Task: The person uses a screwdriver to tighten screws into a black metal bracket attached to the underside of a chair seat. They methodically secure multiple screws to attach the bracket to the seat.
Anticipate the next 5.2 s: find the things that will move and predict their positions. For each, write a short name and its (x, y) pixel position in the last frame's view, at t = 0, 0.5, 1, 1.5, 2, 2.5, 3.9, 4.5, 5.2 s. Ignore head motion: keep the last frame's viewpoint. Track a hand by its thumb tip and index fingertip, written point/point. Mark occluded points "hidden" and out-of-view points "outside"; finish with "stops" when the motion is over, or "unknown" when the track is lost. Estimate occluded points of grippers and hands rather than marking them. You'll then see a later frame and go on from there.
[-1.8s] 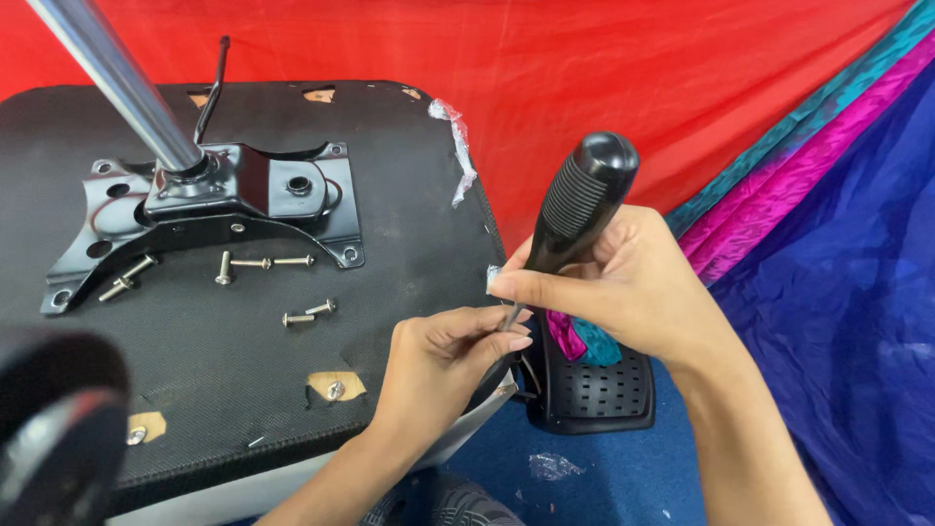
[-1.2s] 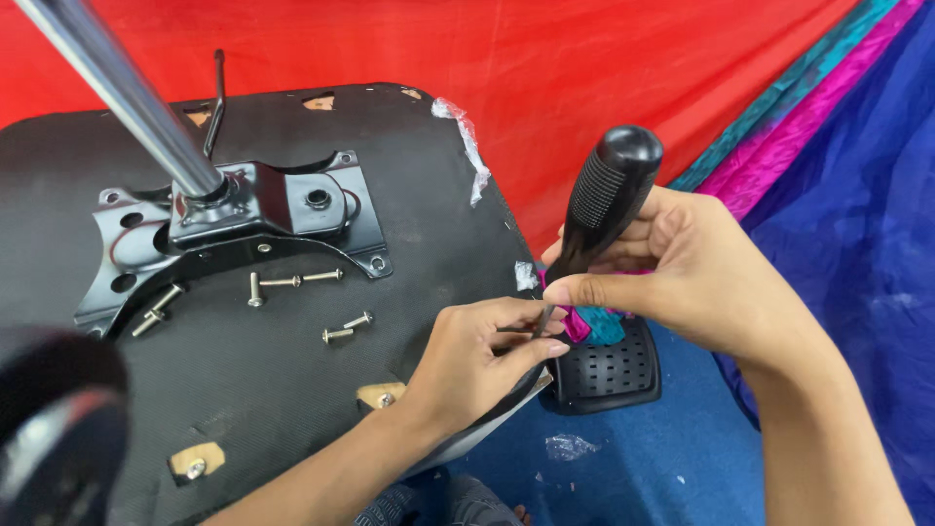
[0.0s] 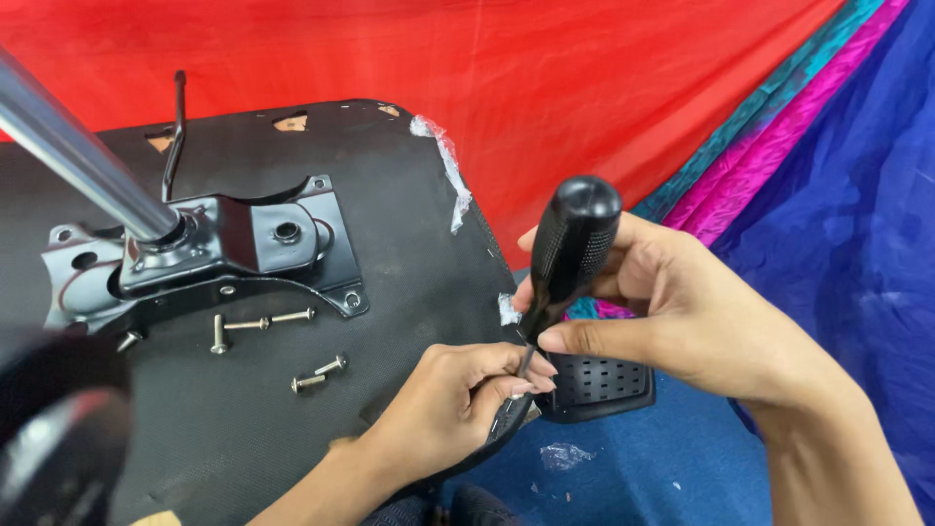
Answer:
black-handled screwdriver: (564, 263) (586, 243) (533, 240) (575, 281) (570, 235) (562, 280) (581, 279) (551, 245) (479, 274)
silver screw: hidden (521, 404) (515, 407) (514, 403) (513, 399) (514, 415) (535, 431) (511, 420) (513, 416)
left hand: (527, 379)/(543, 369) (526, 381)/(533, 358) (526, 377)/(528, 360) (519, 382)/(526, 377) (524, 377)/(527, 372) (505, 379)/(531, 377) (509, 374)/(519, 377) (504, 374)/(512, 374) (493, 378)/(519, 375)
right hand: (557, 346)/(527, 254) (538, 349)/(522, 286) (532, 339)/(488, 264) (635, 388)/(535, 378) (502, 253)/(537, 279) (621, 381)/(537, 374) (598, 364)/(564, 343) (471, 253)/(515, 298) (501, 365)/(490, 325)

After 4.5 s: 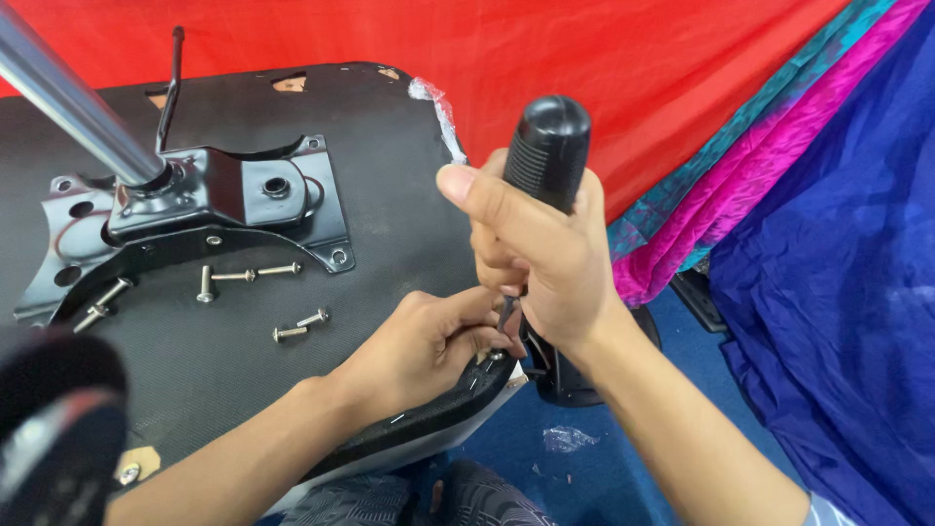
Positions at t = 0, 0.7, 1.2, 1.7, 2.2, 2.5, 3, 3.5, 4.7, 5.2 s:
black-handled screwdriver: (539, 183) (466, 207) (516, 207) (513, 211) (500, 211) (522, 197) (537, 197) (571, 208) (598, 179) (565, 207)
left hand: (496, 334)/(503, 335) (485, 339)/(510, 336) (492, 347)/(522, 335) (491, 336)/(498, 347) (473, 339)/(504, 341) (483, 342)/(507, 342) (527, 353)/(537, 280) (547, 311)/(570, 301) (565, 310)/(539, 346) (548, 295)/(554, 263)
right hand: (459, 188)/(502, 237) (482, 295)/(476, 264) (454, 254)/(485, 264) (528, 283)/(522, 264) (468, 293)/(504, 286) (442, 229)/(489, 253) (455, 191)/(483, 245) (672, 289)/(546, 315) (537, 163)/(559, 220) (504, 308)/(479, 276)

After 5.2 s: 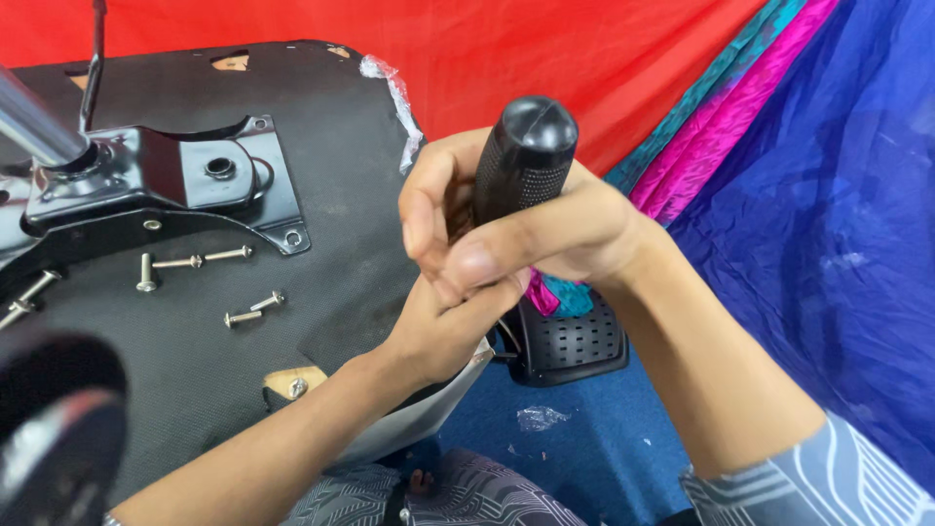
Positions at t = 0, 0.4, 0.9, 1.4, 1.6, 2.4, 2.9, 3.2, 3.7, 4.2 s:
black-handled screwdriver: (519, 172) (500, 155) (516, 156) (513, 149) (531, 163) (462, 153) (471, 161) (439, 152) (494, 155) (470, 165)
silver screw: hidden hidden hidden hidden hidden (462, 330) (471, 330) (477, 330) (481, 328) (485, 325)
left hand: (513, 272)/(518, 240) (514, 271)/(499, 296) (517, 283)/(504, 320) (498, 297)/(497, 278) (489, 309)/(499, 305) (468, 311)/(474, 314) (468, 313)/(467, 316) (491, 305)/(486, 322) (483, 319)/(489, 316) (478, 309)/(496, 290)
right hand: (463, 275)/(438, 247) (497, 242)/(518, 223) (436, 203)/(482, 220) (443, 172)/(471, 169) (458, 201)/(454, 160) (419, 112)/(460, 203) (388, 220)/(419, 220) (424, 192)/(465, 204) (433, 153)/(464, 205) (386, 184)/(443, 223)

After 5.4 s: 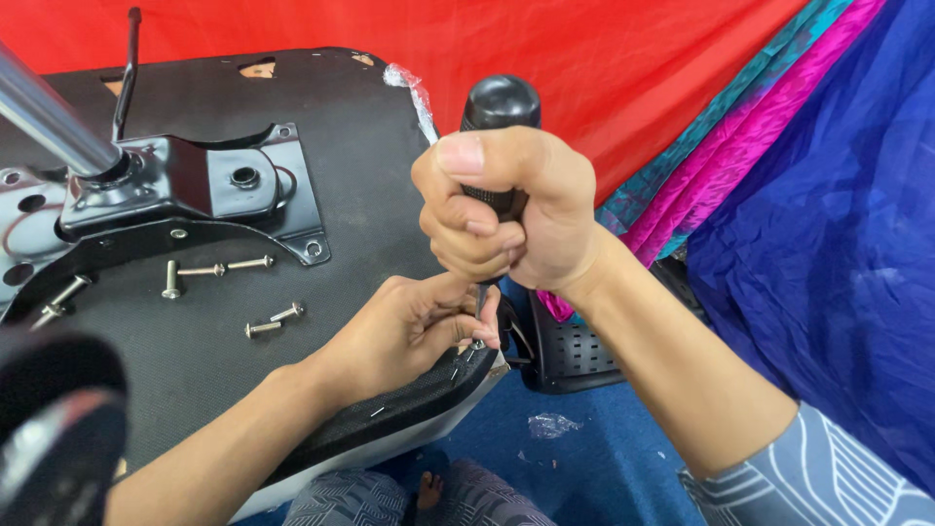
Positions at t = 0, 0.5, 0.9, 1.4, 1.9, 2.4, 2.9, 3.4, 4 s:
black-handled screwdriver: (495, 183) (514, 182) (525, 182) (501, 197) (428, 168) (619, 194) (572, 165) (583, 162) (595, 141)
silver screw: (476, 345) (478, 352) (478, 354) (477, 358) (480, 348) (480, 348) (484, 344) (486, 349) (447, 358)
left hand: (483, 330)/(487, 324) (472, 333)/(492, 326) (471, 328)/(489, 331) (466, 326)/(478, 320) (473, 323)/(471, 319) (477, 329)/(496, 300) (470, 336)/(486, 312) (480, 331)/(494, 305) (240, 243)/(247, 217)
right hand: (465, 141)/(506, 225) (458, 143)/(487, 231) (464, 122)/(480, 223) (451, 191)/(507, 214) (365, 188)/(415, 208) (599, 224)/(564, 195) (611, 237)/(583, 226) (543, 165)/(581, 204) (558, 83)/(579, 142)

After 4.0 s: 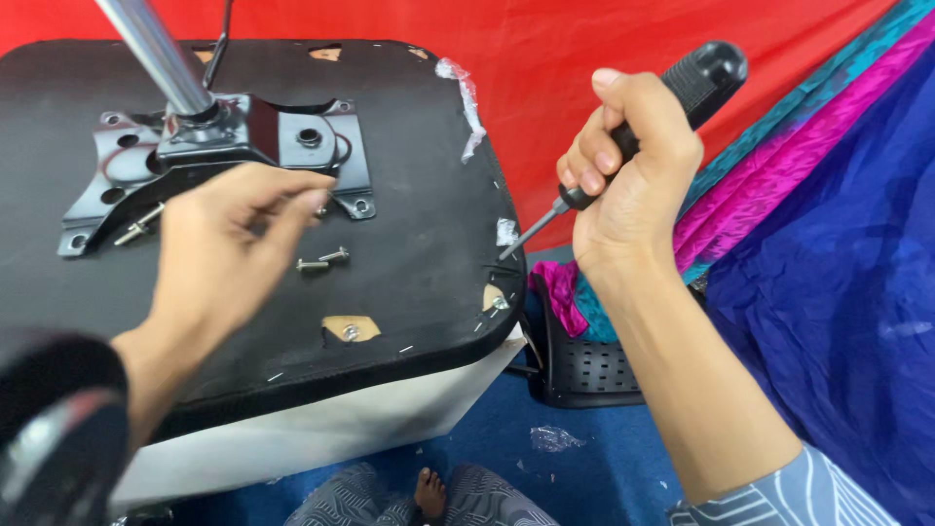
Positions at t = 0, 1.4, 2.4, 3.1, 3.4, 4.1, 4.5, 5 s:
black-handled screwdriver: (643, 129) (88, 49) outside outside outside outside outside outside
silver screw: hidden (75, 274) (93, 253) (90, 248) (95, 250) (91, 254) (109, 252) (105, 256)
left hand: (318, 199)/(326, 179) (104, 258)/(126, 246) (135, 265)/(148, 239) (122, 260)/(138, 239) (133, 268)/(145, 245) (135, 265)/(141, 234) (138, 263)/(149, 243) (134, 258)/(134, 243)
right hand: (617, 76)/(628, 129) outside/(70, 71) outside outside outside outside outside outside

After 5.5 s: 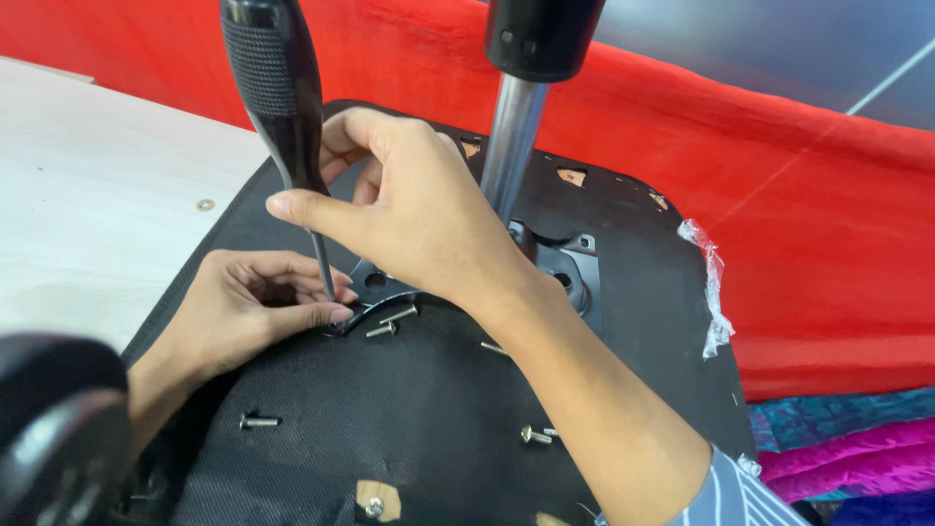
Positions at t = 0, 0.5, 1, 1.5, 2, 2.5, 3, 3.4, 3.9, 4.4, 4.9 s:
black-handled screwdriver: (288, 117) (310, 111) (272, 106) (314, 106) (347, 126) (326, 115) (361, 127) (327, 124) (319, 114) (337, 116) (296, 131)
silver screw: (336, 319) (341, 322) (340, 313) (339, 303) (333, 312) (297, 314) (289, 316) (282, 318) (286, 315) (288, 314) (280, 326)
left hand: (335, 309)/(341, 286) (340, 306)/(344, 294) (337, 298)/(348, 285) (341, 302)/(355, 269) (334, 296)/(348, 267) (337, 297)/(347, 277) (335, 304)/(347, 275) (337, 299)/(346, 282) (330, 293)/(344, 268) (336, 288)/(350, 273) (337, 296)/(350, 263)
right hand: (283, 208)/(305, 158) (288, 185)/(292, 95) (249, 206)/(277, 146) (282, 200)/(309, 132) (298, 181)/(333, 107) (274, 189)/(342, 152) (305, 186)/(338, 127) (301, 178)/(339, 92) (288, 184)/(325, 101) (290, 196)/(324, 130) (272, 219)/(294, 157)

